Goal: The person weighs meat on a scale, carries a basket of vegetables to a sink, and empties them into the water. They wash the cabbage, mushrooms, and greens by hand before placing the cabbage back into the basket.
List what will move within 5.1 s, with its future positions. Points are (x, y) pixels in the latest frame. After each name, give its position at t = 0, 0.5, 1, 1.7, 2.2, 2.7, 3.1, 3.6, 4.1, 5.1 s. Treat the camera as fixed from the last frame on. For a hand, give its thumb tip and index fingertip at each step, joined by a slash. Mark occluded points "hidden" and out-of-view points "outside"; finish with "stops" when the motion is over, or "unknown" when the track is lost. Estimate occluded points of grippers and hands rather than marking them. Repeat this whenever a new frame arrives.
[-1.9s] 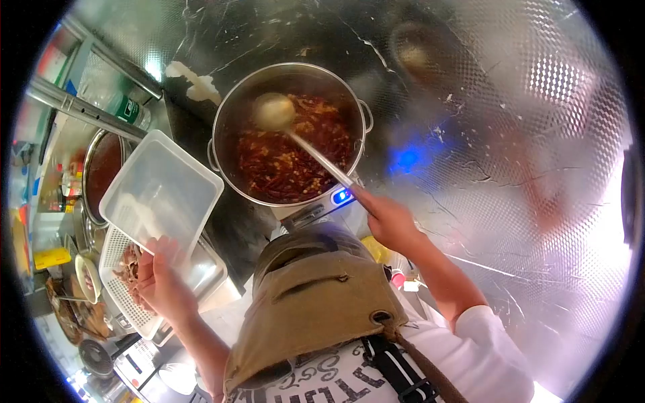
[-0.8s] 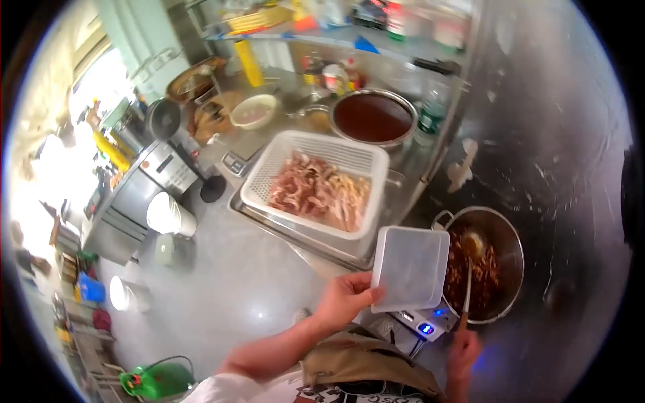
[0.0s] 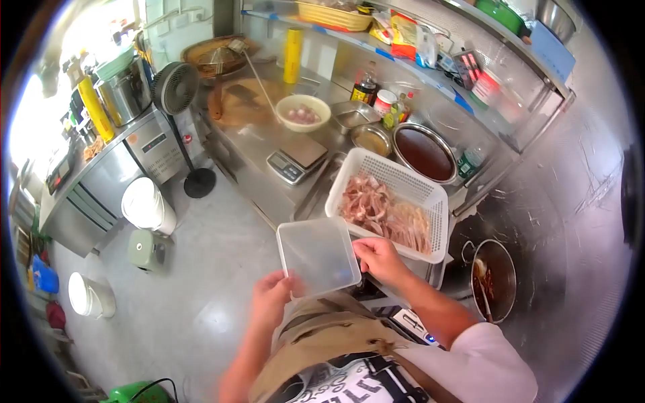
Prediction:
clear plastic container: (319, 256) (293, 144) (302, 144) (303, 144) (303, 145) (303, 145) (303, 145) (303, 145) (303, 145) hidden
left hand: (291, 279)/(295, 275) (271, 138)/(272, 139) (284, 133)/(283, 138) (286, 135)/(284, 141) (281, 132)/(278, 140) (184, 238)/(181, 244) (182, 239)/(180, 245) (183, 245)/(183, 251) (188, 267)/(190, 273) (102, 336)/(107, 336)
right hand: (356, 247)/(350, 250) (313, 150)/(314, 155) (319, 152)/(320, 157) (320, 147)/(320, 153) (318, 148)/(319, 153) (280, 176)/(285, 183) (290, 165)/(296, 171) (285, 165)/(290, 172) (279, 167)/(286, 174) (109, 278)/(118, 283)

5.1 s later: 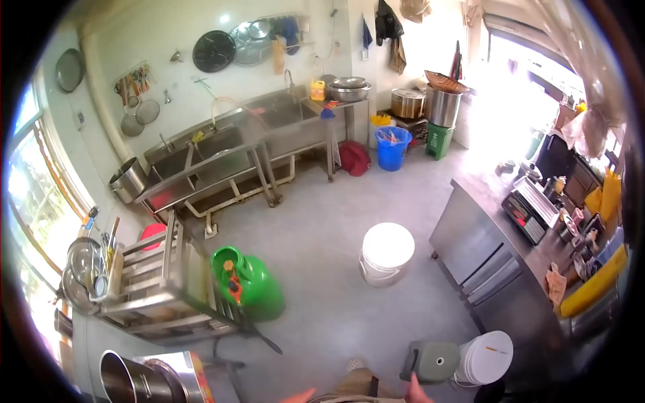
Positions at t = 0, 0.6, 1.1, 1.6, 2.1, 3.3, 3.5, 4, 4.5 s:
white plastic vegetable basket: hidden (477, 197) (477, 197) (477, 197) (477, 197) (471, 196) (468, 200) (464, 170) (436, 133)
bunch of napa cabbage leaves: hidden hidden hidden (478, 193) (478, 193) (478, 193) (477, 194) (475, 165) (443, 112)
bunch of green stalks: hidden hidden hidden hidden (467, 189) (467, 189) (467, 188) (463, 162) (438, 121)
left hand: (323, 389)/(324, 385) (273, 232)/(278, 237) (304, 173)/(300, 178) (343, 141)/(344, 142) (405, 121)/(405, 123) (465, 174)/(464, 173) (466, 176)/(465, 176) (456, 149)/(455, 150) (419, 119)/(417, 122)
right hand: (408, 373)/(399, 380) (362, 231)/(363, 244) (373, 185)/(376, 195) (408, 168)/(408, 175) (418, 168)/(416, 172) (482, 193)/(482, 197) (485, 198)/(483, 202) (485, 169)/(484, 171) (455, 107)/(456, 109)

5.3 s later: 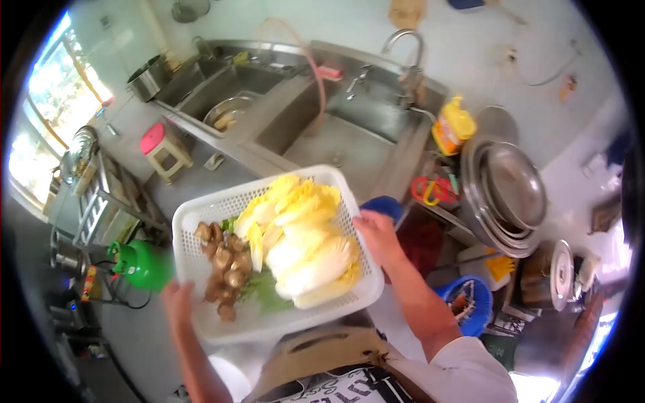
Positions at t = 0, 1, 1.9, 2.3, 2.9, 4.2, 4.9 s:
white plastic vegetable basket: (277, 254) (274, 148) (273, 157) (274, 157) (274, 148) (282, 148) (280, 150)
bunch of napa cabbage leaves: (299, 238) (291, 122) (304, 130) (302, 123) (295, 121) (353, 113) (297, 119)
bunch of green stalks: (266, 292) (271, 170) (266, 183) (268, 180) (275, 172) (295, 169) (290, 171)
left hand: (189, 283)/(187, 280) (217, 153)/(217, 158) (218, 159)/(220, 161) (219, 160)/(219, 162) (221, 159)/(225, 160) stops
right hand: (355, 222)/(351, 220) (308, 154)/(288, 129) (311, 156)/(301, 137) (320, 146)/(306, 133) (324, 148)/(303, 124) (365, 105)/(372, 99) (317, 137)/(298, 119)

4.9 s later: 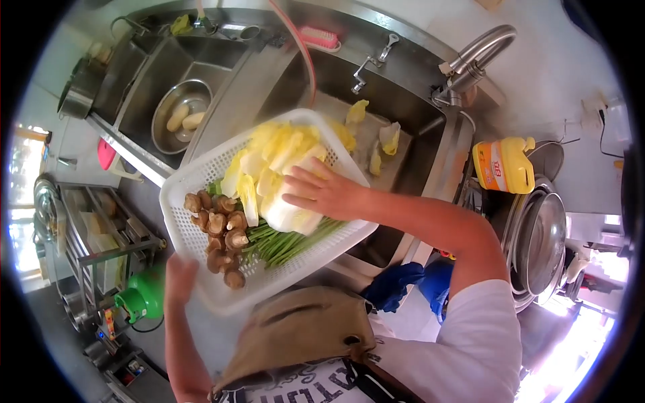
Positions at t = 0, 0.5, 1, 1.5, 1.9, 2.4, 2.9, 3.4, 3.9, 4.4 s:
white plastic vegetable basket: (267, 210) (262, 211) (264, 211) (231, 235) (238, 225) (254, 217) (256, 216) (253, 217) (257, 216) (260, 217)
bunch of napa cabbage leaves: (284, 176) (270, 172) (274, 175) (262, 199) (259, 202) (292, 150) (341, 124) (341, 124) (341, 124) (343, 109)
bunch of green stalks: (287, 242) (293, 231) (297, 231) (270, 258) (272, 253) (285, 235) (288, 238) (285, 229) (289, 228) (290, 223)
green zucchini: hidden hidden hidden hidden hidden (232, 180) (226, 183) (210, 190) (213, 190) (243, 176)
left hand: (194, 263)/(194, 256) (194, 264)/(196, 252) (190, 263)/(191, 253) (192, 267)/(195, 260) (194, 267)/(194, 269) (186, 267)/(187, 257) stops
right hand: (321, 203)/(287, 189) (295, 192)/(272, 164) (336, 149)/(343, 108) (274, 199)/(251, 152) (288, 206)/(257, 178) (323, 155)/(326, 120) (290, 207)/(254, 165) (270, 196)/(255, 168) (278, 194)/(265, 163) (320, 150)/(321, 117)

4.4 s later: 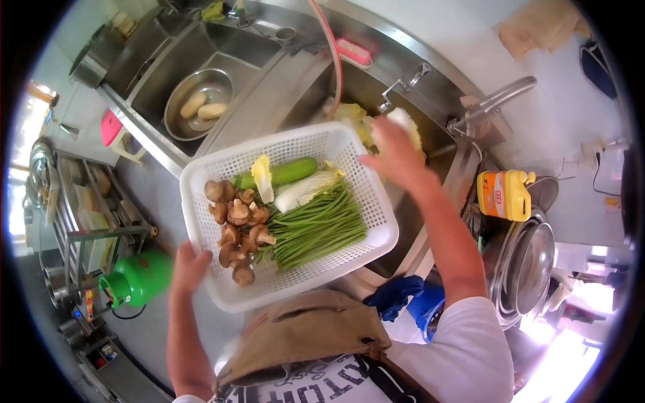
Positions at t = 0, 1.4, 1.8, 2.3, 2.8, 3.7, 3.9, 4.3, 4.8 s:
white plastic vegetable basket: (287, 216) (291, 212) (288, 213) (285, 214) (275, 208) (276, 213) (275, 215) (280, 222) (290, 225)
bunch of napa cabbage leaves: (388, 129) (368, 136) stops
bunch of green stalks: (315, 226) (318, 217) (315, 215) (309, 219) (297, 217) (298, 221) (298, 222) (303, 246) (312, 267)
green zucchini: (276, 173) (299, 168) (278, 173) (278, 172) (263, 169) (266, 171) (267, 172) (273, 179) (283, 185)
right hand: (362, 162)/(368, 132) (258, 181)/(261, 175) (364, 135)/(375, 123) (318, 210)/(320, 197) (286, 211)/(285, 176) (281, 218)/(286, 183) (280, 219)/(290, 188) (328, 260)/(306, 231) (333, 291)/(322, 268)

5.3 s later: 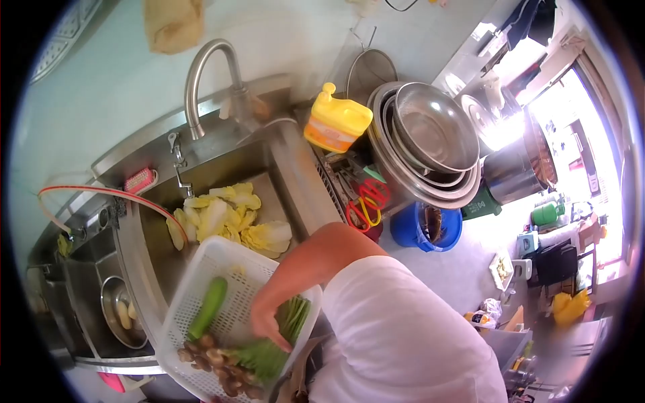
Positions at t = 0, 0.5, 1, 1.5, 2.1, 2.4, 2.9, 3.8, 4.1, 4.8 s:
white plastic vegetable basket: (237, 322) (233, 325) (220, 343) (214, 338) (213, 344) (215, 345) (218, 344) (214, 340) (210, 343) (215, 338)
bunch of green stalks: (275, 341) (264, 342) (181, 271) (257, 230) (251, 224) stops
small bunch of green stalks: hidden hidden (249, 319) (236, 309) (239, 348) (244, 353) (263, 344) (194, 263) (243, 212) (253, 224)
green zucchini: (208, 307) (203, 306) (185, 327) (182, 330) (181, 332) (183, 331) (188, 327) (182, 327) (179, 331) (189, 327)
left hand: (213, 397)/(211, 394) (212, 396)/(207, 389) outside outside outside outside outside outside outside/(212, 402) outside
right hand: (293, 350)/(282, 339) (282, 342)/(269, 347) (218, 294)/(194, 282) (252, 226)/(250, 213) (251, 342)/(229, 324) (252, 359)/(244, 343) (270, 346)/(263, 346) (219, 289)/(197, 262) (242, 218)/(235, 201) (193, 327)/(185, 322)

